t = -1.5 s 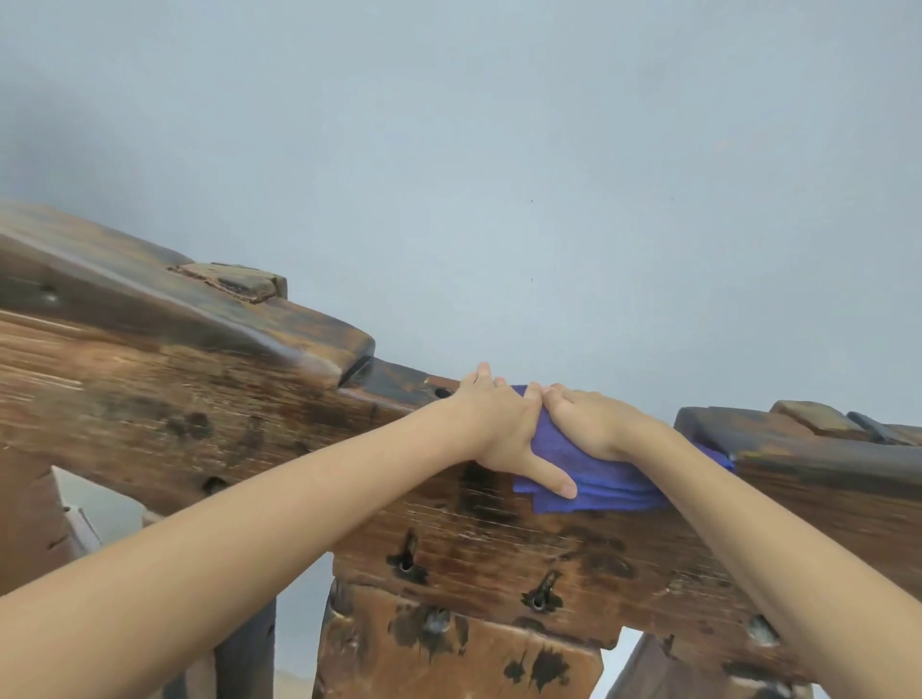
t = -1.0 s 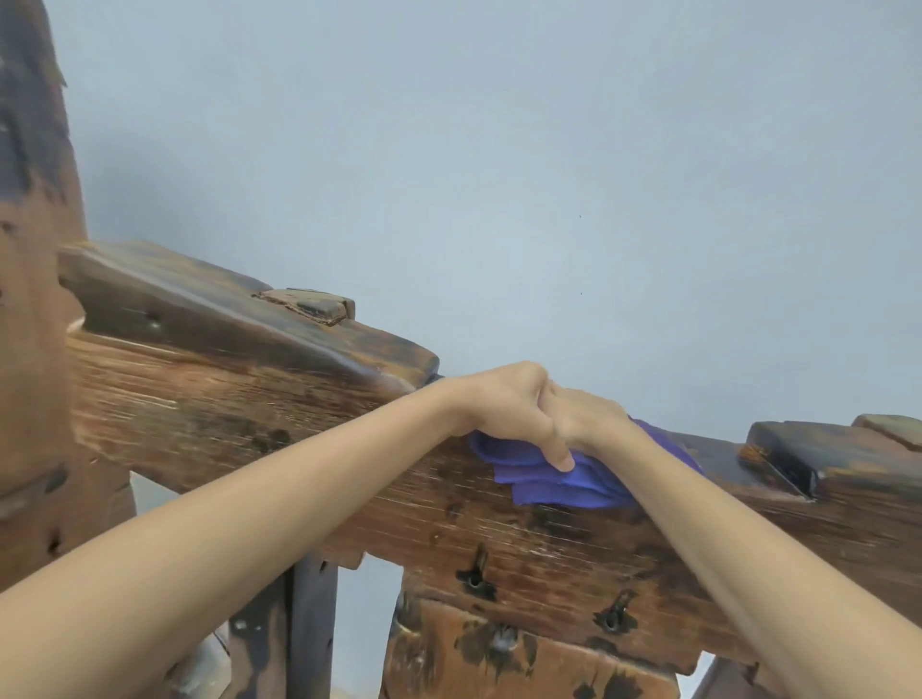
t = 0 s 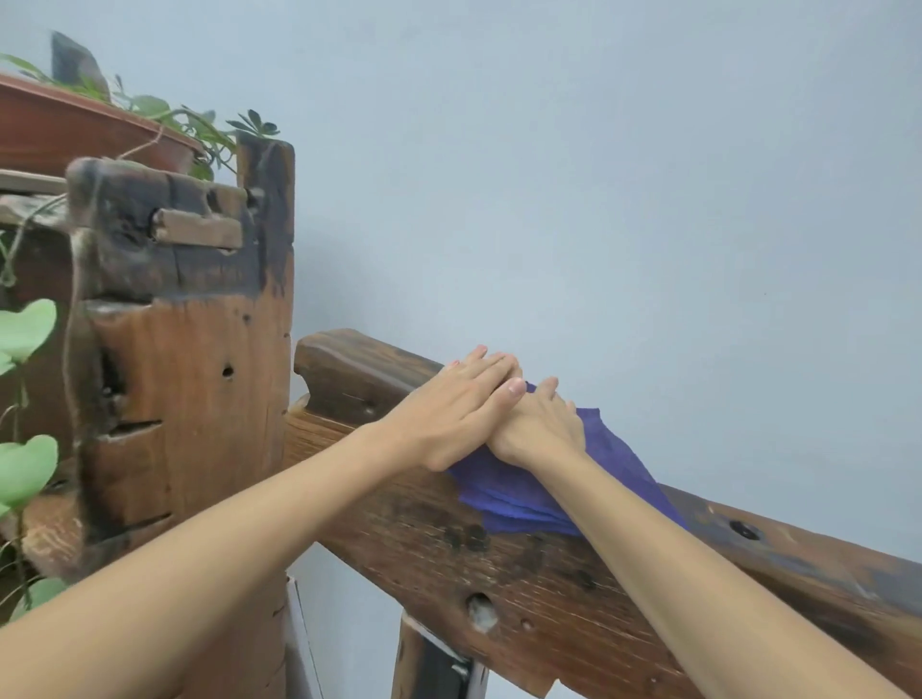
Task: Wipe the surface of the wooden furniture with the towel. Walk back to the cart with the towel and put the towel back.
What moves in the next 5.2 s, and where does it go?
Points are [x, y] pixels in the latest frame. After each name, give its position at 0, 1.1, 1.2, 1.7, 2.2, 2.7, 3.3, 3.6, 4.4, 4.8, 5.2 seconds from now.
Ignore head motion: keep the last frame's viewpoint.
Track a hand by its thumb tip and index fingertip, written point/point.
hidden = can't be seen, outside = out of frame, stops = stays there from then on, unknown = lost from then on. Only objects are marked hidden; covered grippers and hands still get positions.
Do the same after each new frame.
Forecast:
purple towel: [555, 478] [359, 387] [353, 385] [340, 396] [344, 546] outside outside outside outside outside outside
left hand: [517, 384]/[518, 375] [287, 315]/[325, 313] [271, 320]/[321, 325] [285, 402]/[288, 388] [362, 526]/[370, 510] [665, 556]/[654, 554] [921, 678]/outside [791, 637]/[869, 683] [642, 477]/[643, 481] [661, 458]/[661, 461] [705, 501]/[719, 506]
right hand: [482, 403]/[508, 361] [295, 320]/[317, 316] [278, 329]/[297, 319] [255, 387]/[208, 378] [392, 464]/[370, 440] [672, 568]/[638, 556] outside outside outside outside outside

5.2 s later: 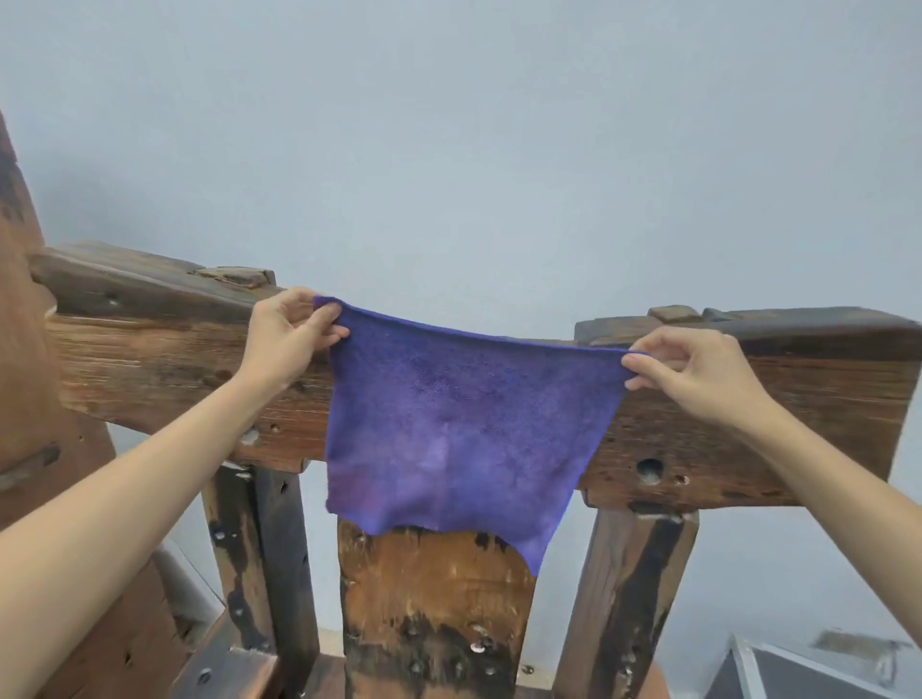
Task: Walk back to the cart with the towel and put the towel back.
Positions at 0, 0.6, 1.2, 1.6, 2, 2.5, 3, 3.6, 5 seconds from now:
purple towel: [461, 429] [555, 509] outside outside hidden hidden hidden hidden hidden
left hand: [333, 310]/[335, 309] [420, 372]/[428, 376] [598, 492]/[608, 501] [902, 674]/[909, 685] outside unknown
right hand: [625, 363]/[630, 366] [750, 445]/[747, 451] outside unknown

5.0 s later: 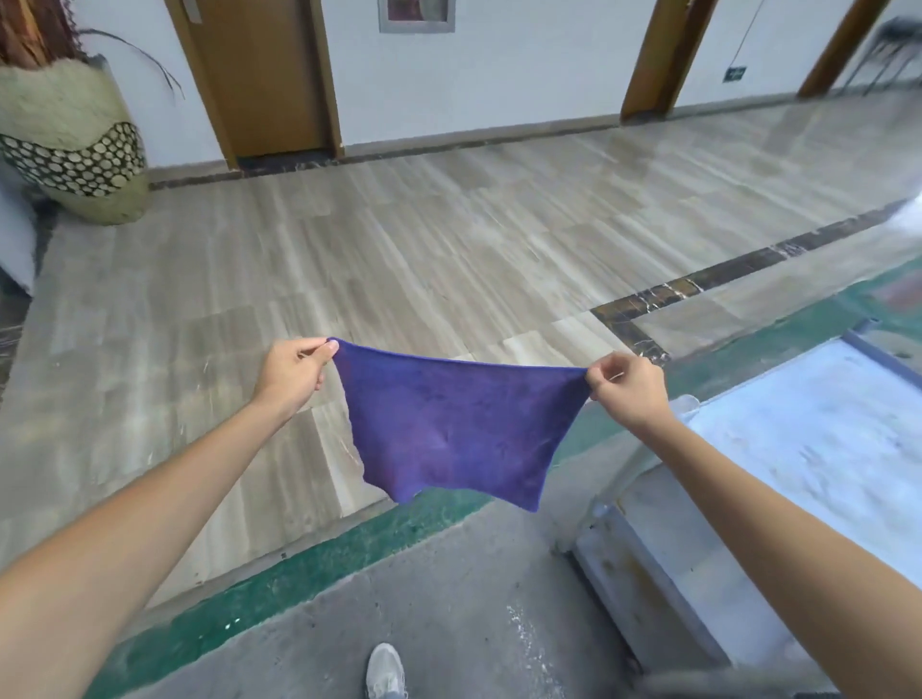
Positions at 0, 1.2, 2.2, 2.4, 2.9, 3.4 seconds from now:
purple towel: [454, 428] [623, 288] [789, 332] [801, 359] [794, 407] [796, 403]
left hand: [329, 346]/[336, 350] [602, 220]/[603, 223] [885, 312]/[882, 318] [911, 353]/[902, 360] [895, 411]/[888, 411] outside
right hand: [595, 374]/[591, 385] [695, 334]/[696, 344] [781, 392]/[792, 397] [809, 436]/[811, 437] [790, 495]/[785, 490] [817, 425]/[811, 444]

